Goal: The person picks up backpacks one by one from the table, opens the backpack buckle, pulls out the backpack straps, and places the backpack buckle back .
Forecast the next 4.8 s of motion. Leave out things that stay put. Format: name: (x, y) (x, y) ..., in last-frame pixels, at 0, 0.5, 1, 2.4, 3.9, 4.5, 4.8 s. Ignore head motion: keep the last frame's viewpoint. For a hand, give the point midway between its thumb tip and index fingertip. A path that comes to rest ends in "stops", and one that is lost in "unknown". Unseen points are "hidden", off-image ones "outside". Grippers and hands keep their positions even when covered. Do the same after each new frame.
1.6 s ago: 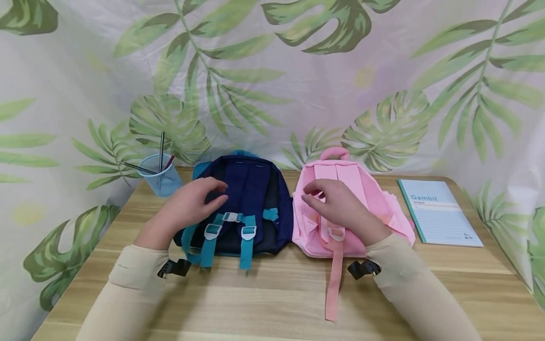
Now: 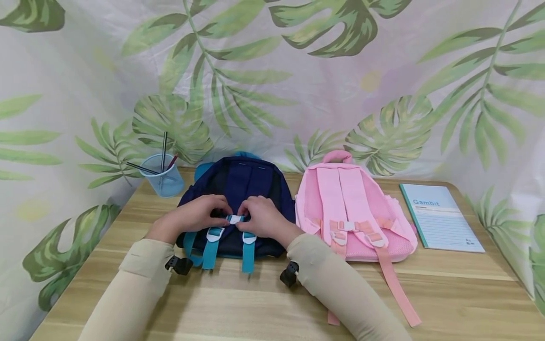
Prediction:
left hand: (222, 220) (223, 221) (223, 220) (222, 219) (209, 201) stops
right hand: (229, 220) (232, 221) (233, 218) (240, 219) (225, 213) (225, 209) (225, 206)

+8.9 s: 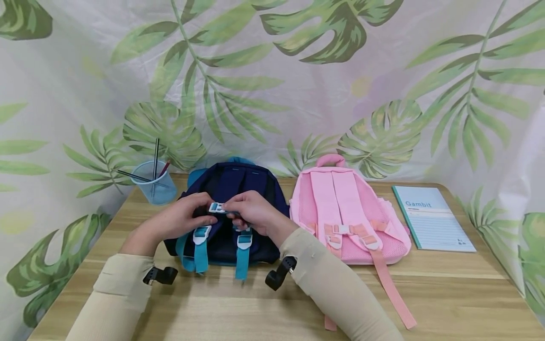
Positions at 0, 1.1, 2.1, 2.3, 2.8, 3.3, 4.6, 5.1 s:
left hand: (207, 217) (208, 211) (209, 211) (209, 210) (211, 211) (214, 211) (213, 219) (212, 205)

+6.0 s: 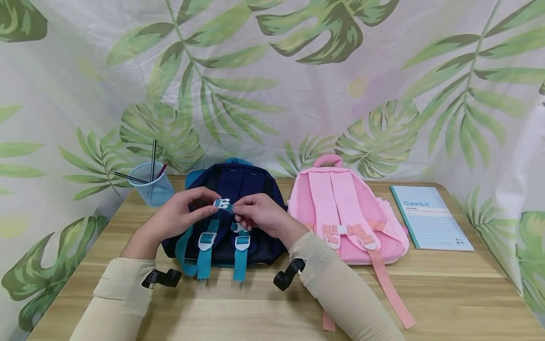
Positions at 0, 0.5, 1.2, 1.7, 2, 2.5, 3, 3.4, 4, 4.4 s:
left hand: (209, 204) (208, 205) (210, 206) (212, 208) (213, 208) (214, 215) (214, 219) (214, 220) (214, 211) (213, 203)

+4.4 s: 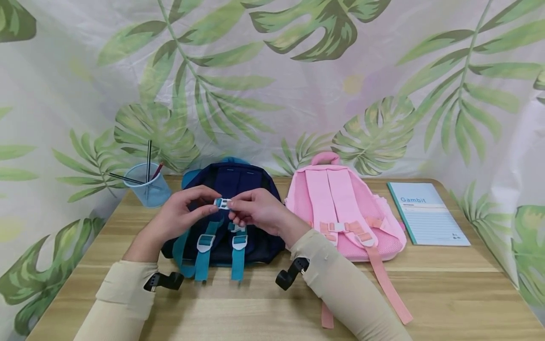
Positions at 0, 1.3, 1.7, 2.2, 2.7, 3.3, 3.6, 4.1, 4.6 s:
left hand: (209, 203) (208, 204) (212, 206) (213, 208) (214, 220) (215, 219) (212, 202) stops
right hand: (219, 205) (217, 205) (218, 203) (220, 201) (222, 201) (223, 197) (224, 196) (227, 198) (223, 203)

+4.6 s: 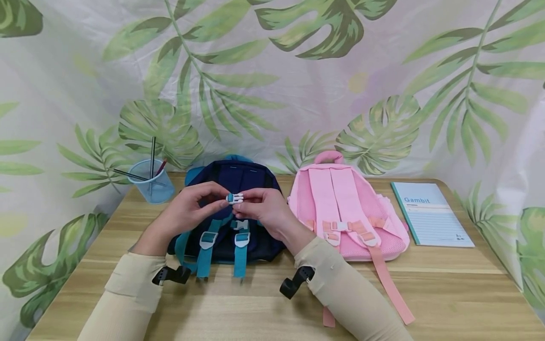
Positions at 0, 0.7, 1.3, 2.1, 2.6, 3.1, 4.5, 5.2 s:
left hand: (219, 201) (220, 205) (214, 224) (215, 226) (215, 226) (216, 226) (293, 214) (324, 225)
right hand: (226, 201) (230, 200) (233, 198) (244, 201) (264, 215) (268, 222) (335, 216) (334, 226)

